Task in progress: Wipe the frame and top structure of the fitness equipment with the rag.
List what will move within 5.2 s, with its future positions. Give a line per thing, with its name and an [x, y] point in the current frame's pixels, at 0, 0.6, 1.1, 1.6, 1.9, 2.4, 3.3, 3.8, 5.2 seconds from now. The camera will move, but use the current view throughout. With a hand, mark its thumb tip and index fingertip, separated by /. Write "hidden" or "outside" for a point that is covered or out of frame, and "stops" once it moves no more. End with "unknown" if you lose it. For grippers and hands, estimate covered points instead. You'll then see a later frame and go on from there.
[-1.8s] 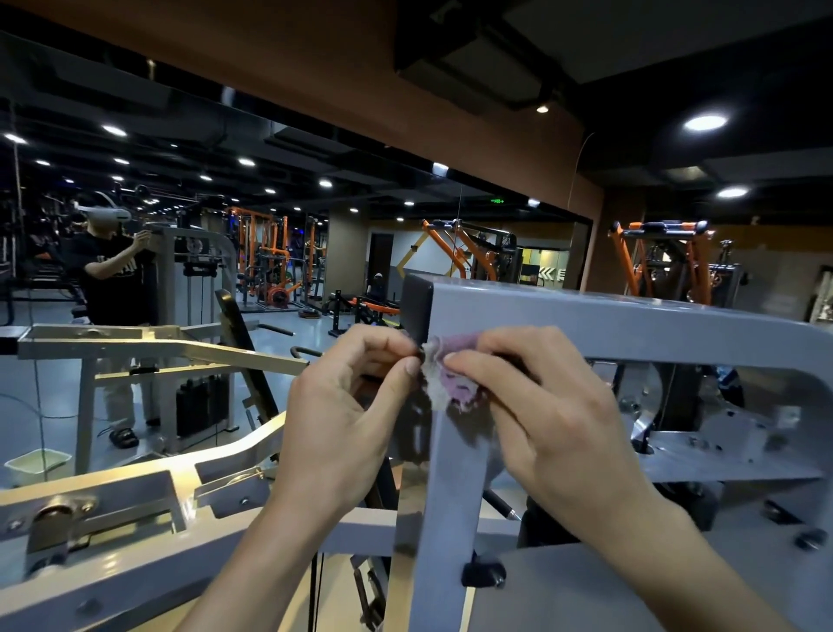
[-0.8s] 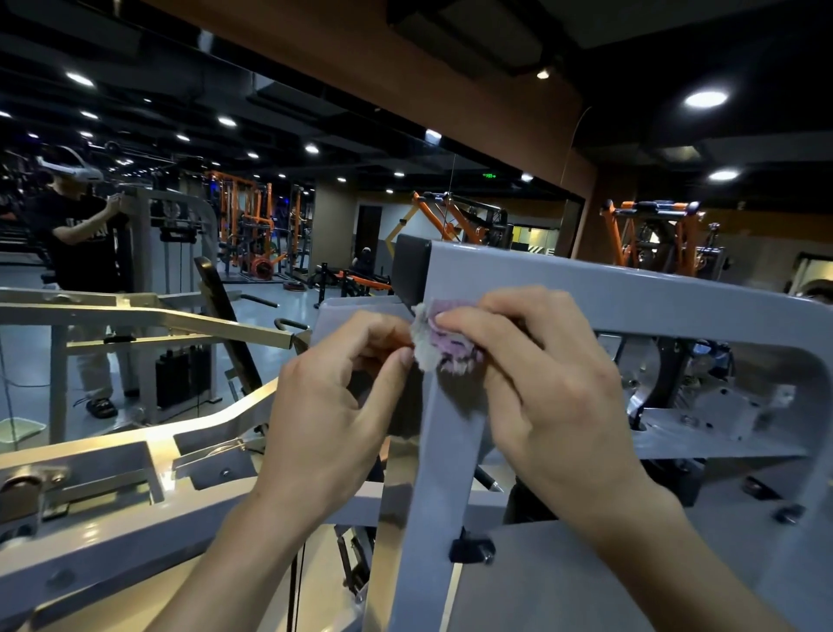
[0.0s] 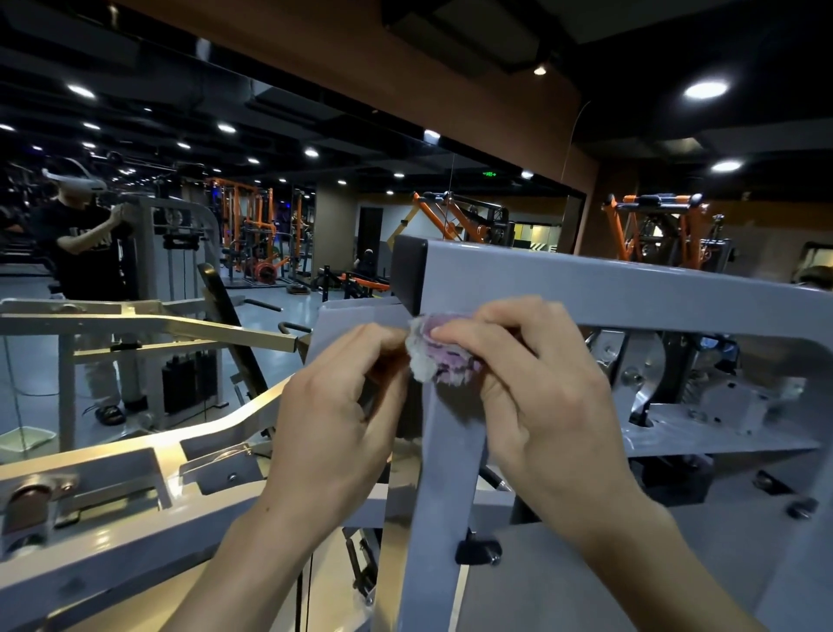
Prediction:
purple and grey rag: [440, 351] [441, 406] [436, 443] [437, 409] [437, 460] [435, 444] [453, 363] [446, 414] [456, 356]
left hand: [407, 365]/[418, 348] [400, 370]/[417, 351] [403, 365]/[419, 354] [403, 370]/[418, 358] [403, 368]/[419, 360] [403, 370]/[419, 359] [407, 376]/[416, 359] [400, 372]/[419, 361] [399, 469]/[420, 441]
right hand: [493, 362]/[455, 329] [483, 409]/[449, 378] [474, 426]/[436, 409] [484, 405]/[447, 381] [483, 439]/[436, 429] [474, 430]/[433, 414] [503, 379]/[457, 341] [487, 417]/[448, 392] [510, 383]/[464, 335]

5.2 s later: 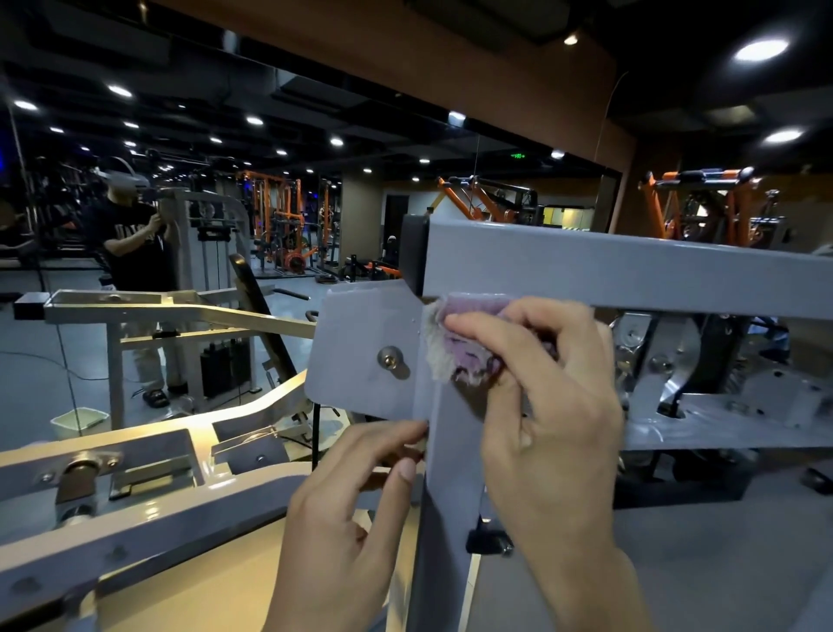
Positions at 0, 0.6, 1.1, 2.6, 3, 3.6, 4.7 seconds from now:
purple and grey rag: [462, 340] [448, 465] [446, 484] [533, 568] [535, 536] [586, 404] [518, 461]
left hand: [405, 456]/[426, 427] [401, 476]/[420, 440] [395, 503]/[418, 461] outside/[525, 553] [560, 563]/[559, 513] [570, 416]/[597, 365] [502, 449]/[506, 464]
right hand: [521, 368]/[471, 317] [481, 463]/[436, 441] [478, 486]/[444, 455] [538, 578]/[520, 541] [546, 629]/[563, 537] [592, 555]/[607, 485] [565, 586]/[561, 562]

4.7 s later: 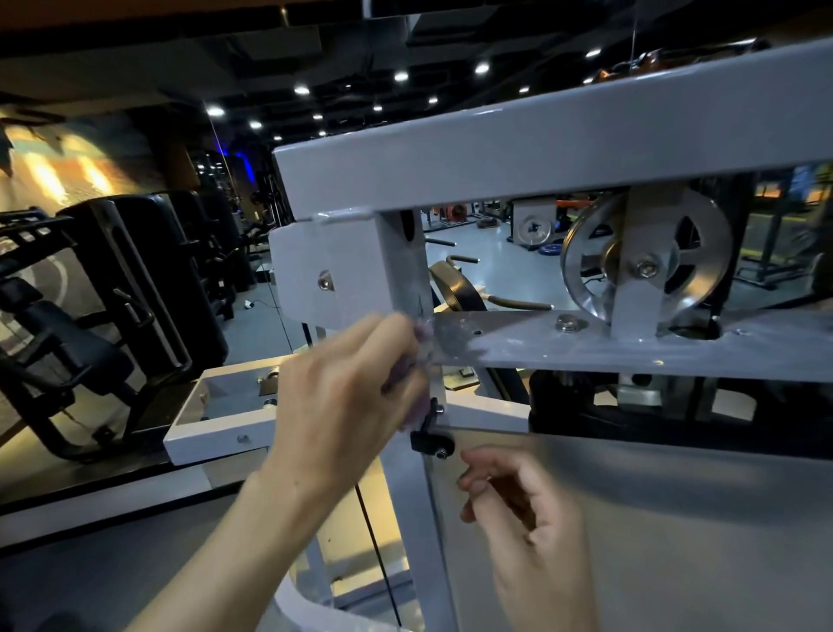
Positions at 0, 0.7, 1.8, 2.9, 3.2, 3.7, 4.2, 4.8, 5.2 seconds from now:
purple and grey rag: [414, 369] [412, 407] [353, 468] [430, 396] [439, 388] [364, 388] [395, 403] [411, 496] [412, 492]
left hand: [405, 358]/[389, 367] [408, 404]/[394, 409] [341, 474]/[344, 433] [416, 404]/[413, 395] [422, 383]/[413, 389] [354, 392]/[346, 363] [368, 405]/[378, 380] [387, 485]/[391, 471] [390, 483]/[396, 466]
right hand: [480, 492]/[461, 465] [471, 488]/[453, 471] [465, 461]/[442, 442] [472, 468]/[455, 463] [475, 471]/[455, 463] [472, 465]/[449, 463] [471, 465]/[448, 462] [465, 456]/[443, 459] [468, 454]/[447, 458]

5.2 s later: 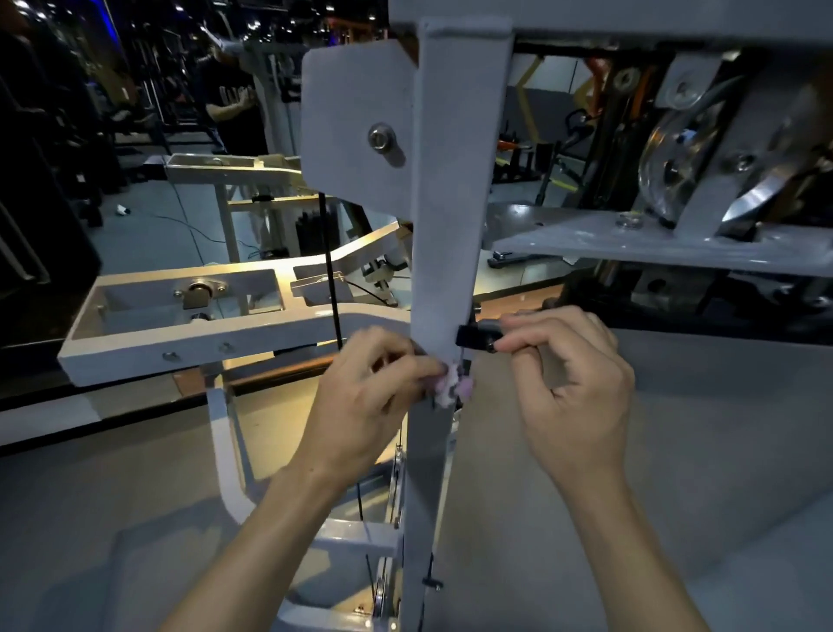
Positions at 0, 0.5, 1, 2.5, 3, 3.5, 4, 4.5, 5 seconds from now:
purple and grey rag: [450, 386] [451, 402] [449, 416] [440, 327] [426, 318] [419, 316] [417, 319] [410, 257] [420, 251]
left hand: [426, 377]/[431, 362] [423, 400]/[430, 384] [430, 418]/[431, 398] [419, 322]/[419, 296] [406, 311]/[407, 288] [388, 308]/[398, 276] [405, 309]/[382, 299] [398, 237]/[392, 255] [412, 257]/[412, 240]
right hand: [523, 344]/[504, 348] [524, 346]/[501, 350] [524, 339]/[500, 347] [524, 340]/[500, 348] [522, 339]/[500, 351] [497, 316]/[467, 305] [453, 305]/[428, 292] [435, 291]/[420, 275] [441, 297]/[417, 276]

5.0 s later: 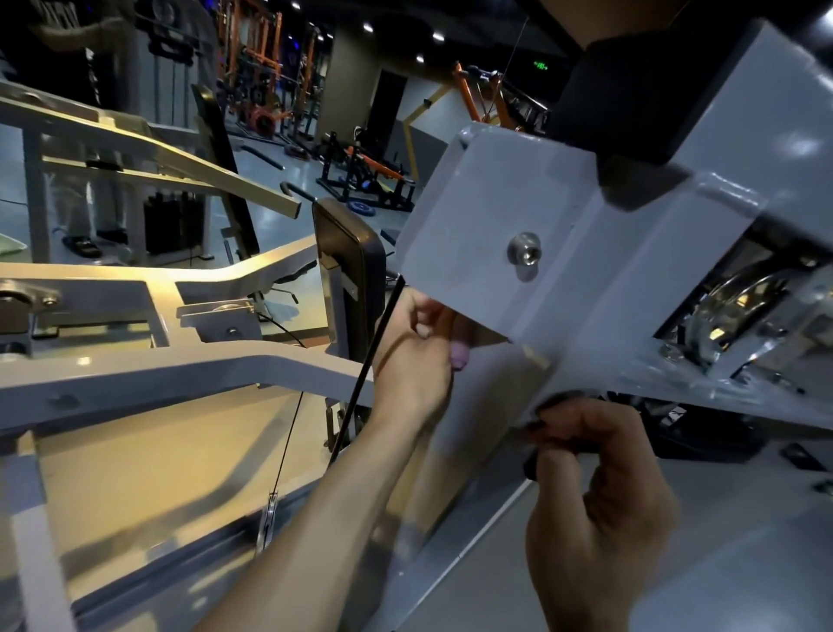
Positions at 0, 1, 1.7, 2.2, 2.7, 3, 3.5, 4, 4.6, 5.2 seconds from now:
purple and grey rag: [458, 347] [546, 351] [570, 344] [592, 301] [601, 196] [571, 176] [508, 68] [479, 251] [415, 308] [451, 238]
left hand: [439, 348]/[457, 336] [531, 329]/[535, 327] [551, 364]/[567, 288] [569, 310]/[593, 252] [616, 196]/[572, 192] [560, 209]/[547, 201] [469, 78]/[488, 42] [493, 281]/[464, 249] [425, 313]/[425, 301] [432, 247]/[421, 218]
right hand: [557, 448]/[541, 426] [559, 450]/[539, 431] [553, 441]/[543, 436] [557, 447]/[540, 426] [541, 448]/[541, 432] [563, 448]/[540, 432] [539, 449]/[536, 430] [548, 446]/[533, 431] [558, 446]/[536, 431] [558, 448]/[535, 433]

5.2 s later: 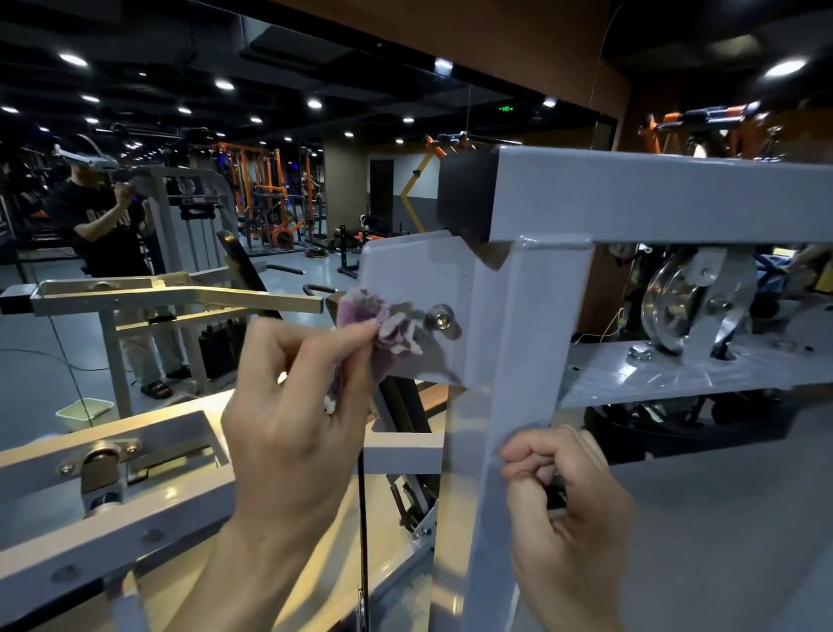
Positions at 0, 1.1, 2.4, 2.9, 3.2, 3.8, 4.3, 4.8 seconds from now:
purple and grey rag: [377, 327] [463, 433] [453, 434] [444, 438] [440, 437] [435, 448] [441, 472] [445, 457]
left hand: [364, 339]/[351, 321] [452, 425]/[453, 411] [440, 427]/[450, 414] [429, 437]/[440, 414] [424, 440]/[433, 413] [433, 481]/[435, 435] [440, 512]/[439, 464] [448, 498]/[439, 446]
right hand: [527, 473]/[502, 464] [537, 478]/[520, 470] [550, 504]/[531, 499] [532, 506]/[515, 510] [550, 511]/[532, 511] [541, 515]/[522, 518] [534, 518]/[512, 520] [535, 517]/[515, 522]

